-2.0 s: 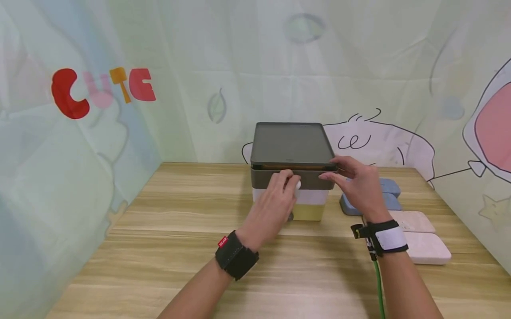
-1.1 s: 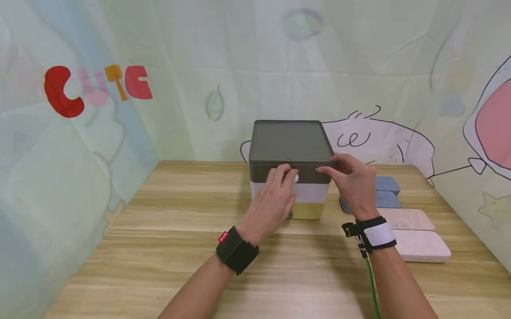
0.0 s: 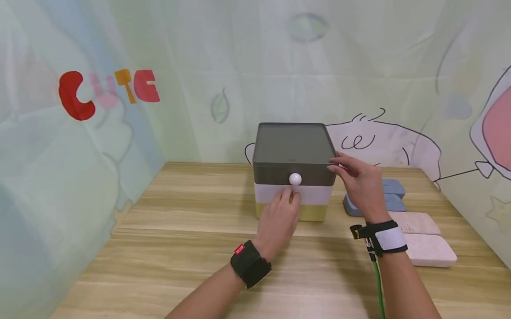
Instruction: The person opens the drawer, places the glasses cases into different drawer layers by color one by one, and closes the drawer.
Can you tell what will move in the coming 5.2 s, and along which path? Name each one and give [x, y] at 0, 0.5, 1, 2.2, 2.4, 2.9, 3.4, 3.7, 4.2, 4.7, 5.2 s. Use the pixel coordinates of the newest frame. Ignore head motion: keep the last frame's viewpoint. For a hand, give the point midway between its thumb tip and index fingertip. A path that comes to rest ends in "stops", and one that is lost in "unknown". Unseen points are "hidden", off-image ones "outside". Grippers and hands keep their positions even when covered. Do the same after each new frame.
white drawer: [294, 195] [294, 195] [294, 196] [293, 201] [293, 202] [294, 205] [294, 208] [294, 209] [295, 211] [296, 214] [297, 216]
left hand: [287, 200] [285, 199] [285, 200] [284, 205] [284, 205] [284, 211] [285, 218] [285, 221] [286, 225] [286, 230] [287, 235]

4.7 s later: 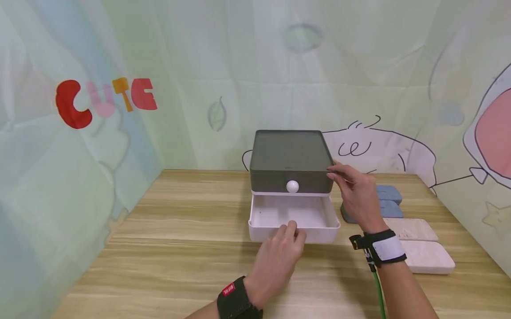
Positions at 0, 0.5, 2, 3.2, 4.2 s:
white drawer: [294, 221] [294, 223] [296, 229] stops
left hand: [284, 237] [285, 243] [290, 258] [295, 264] [294, 265]
right hand: [319, 172] [319, 173] [319, 173] [319, 174] [348, 200]

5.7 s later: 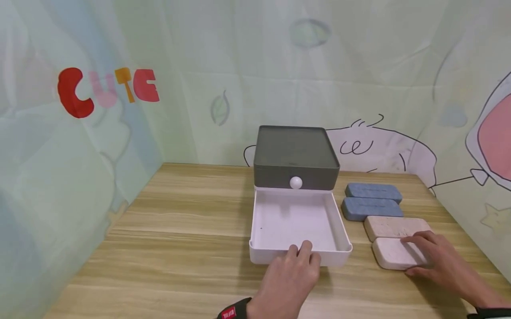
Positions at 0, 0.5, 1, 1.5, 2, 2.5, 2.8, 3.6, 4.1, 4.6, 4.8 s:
pale pink glasses case: [412, 254] [412, 255] [414, 254] [411, 243] [402, 232] [385, 221] [374, 215] [335, 208] [317, 207] [302, 210] [300, 211]
right hand: [390, 255] [388, 257] [388, 257] [386, 245] [380, 233] [366, 225] [354, 219] [317, 211] [299, 212] [288, 216] [285, 217]

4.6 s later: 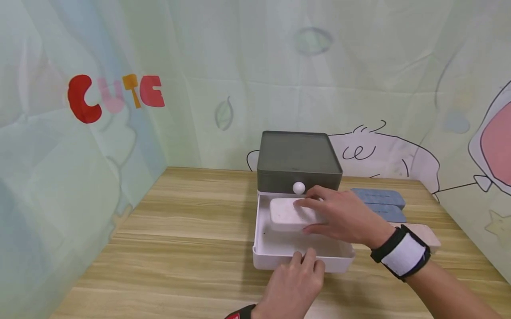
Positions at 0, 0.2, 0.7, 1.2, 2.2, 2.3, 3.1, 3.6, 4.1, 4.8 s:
right hand: [291, 220] [288, 221] [287, 221] [287, 222] [295, 224] [295, 223] [294, 215] [294, 214] [297, 212] [330, 210]

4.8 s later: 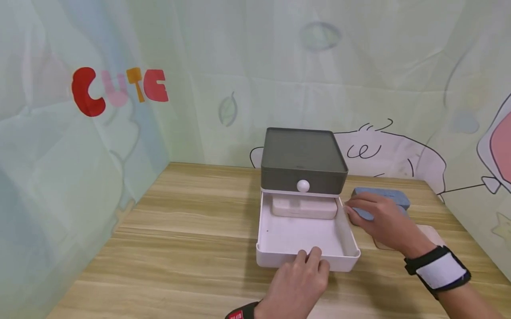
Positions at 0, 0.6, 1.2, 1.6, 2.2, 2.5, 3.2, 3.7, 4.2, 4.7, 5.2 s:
speckled pink glasses case: [409, 237] [409, 237] [409, 237] [409, 237] [408, 237] [408, 236] [408, 235] [406, 229] [400, 222] [389, 219] [364, 219]
right hand: [334, 209] [364, 217] [379, 230] [385, 237] [385, 237] [385, 237] [386, 235] [386, 229] [381, 223] [371, 220] [346, 220]

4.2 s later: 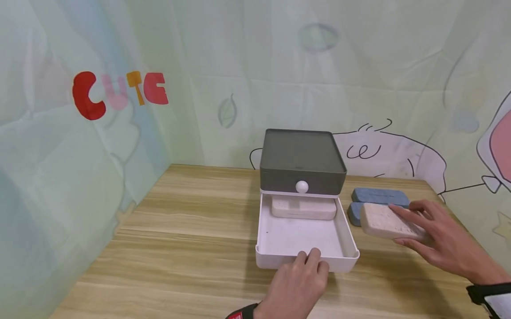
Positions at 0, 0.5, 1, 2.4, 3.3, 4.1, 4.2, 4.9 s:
speckled pink glasses case: [398, 222] [387, 219] [361, 220] [310, 223] [309, 233] stops
right hand: [380, 223] [370, 220] [345, 220] [290, 227] [293, 233] [297, 233] [298, 228] [323, 173]

